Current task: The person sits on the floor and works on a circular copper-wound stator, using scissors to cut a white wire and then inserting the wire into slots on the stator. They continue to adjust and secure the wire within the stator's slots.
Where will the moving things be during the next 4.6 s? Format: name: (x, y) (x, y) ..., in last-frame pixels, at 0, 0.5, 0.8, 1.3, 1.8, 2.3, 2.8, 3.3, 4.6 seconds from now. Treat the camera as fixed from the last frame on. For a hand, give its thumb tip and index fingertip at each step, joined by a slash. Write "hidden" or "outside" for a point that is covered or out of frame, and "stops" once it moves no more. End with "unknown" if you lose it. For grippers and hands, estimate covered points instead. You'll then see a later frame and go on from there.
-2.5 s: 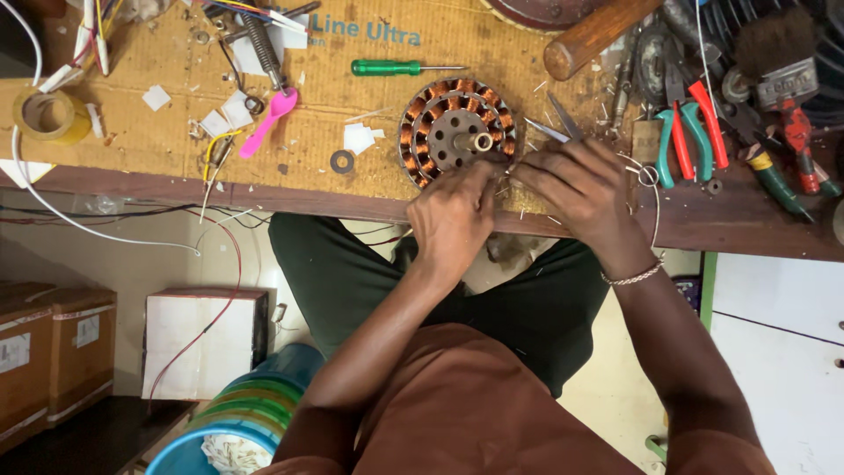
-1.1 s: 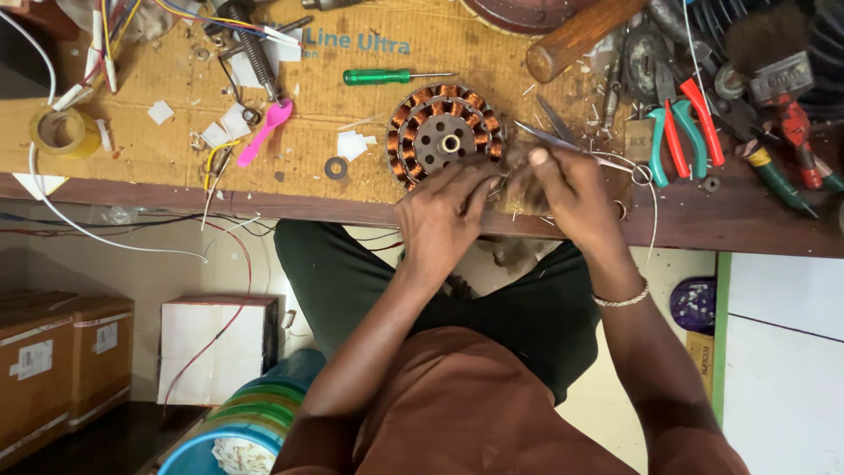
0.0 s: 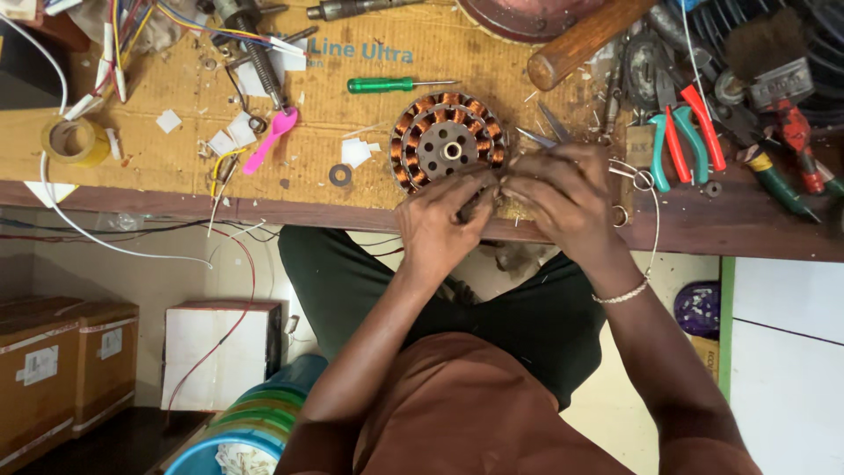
right hand: (509, 191)/(514, 177) (521, 178)/(528, 156) (505, 188)/(507, 184) (514, 192)/(511, 183) (524, 181)/(535, 159) (532, 166)/(516, 185) (512, 189)/(511, 194) (511, 196)/(513, 187) (539, 177)/(539, 164)

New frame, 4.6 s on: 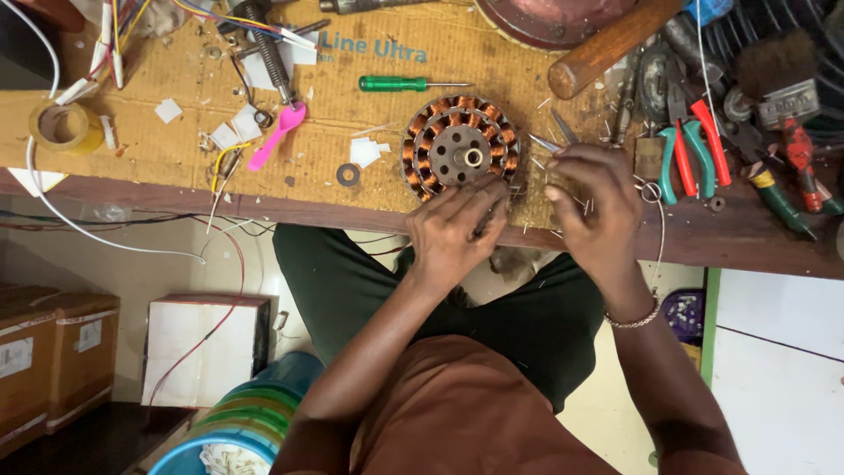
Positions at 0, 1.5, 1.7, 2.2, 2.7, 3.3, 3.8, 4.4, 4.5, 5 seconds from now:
metal scissors: (585, 160) (585, 160) (585, 160) (585, 160) (604, 173) (660, 171) (765, 242) (597, 295) (559, 304) (465, 273)
left hand: (499, 199)/(500, 182) (499, 202)/(499, 183) (500, 204)/(501, 185) (502, 206)/(499, 191) (479, 150)/(469, 131) (493, 160)/(498, 119) (425, 168)/(395, 156) (422, 228)/(416, 219) (420, 237)/(417, 235) (425, 249)/(421, 258)
right hand: (551, 183)/(553, 169) (526, 191)/(522, 200) (529, 195)/(525, 204) (675, 198)/(685, 199) (624, 187)/(612, 137) (659, 175)/(656, 139) (810, 274)/(728, 256) (576, 303)/(569, 284) (537, 308)/(537, 289) (469, 264)/(469, 247)

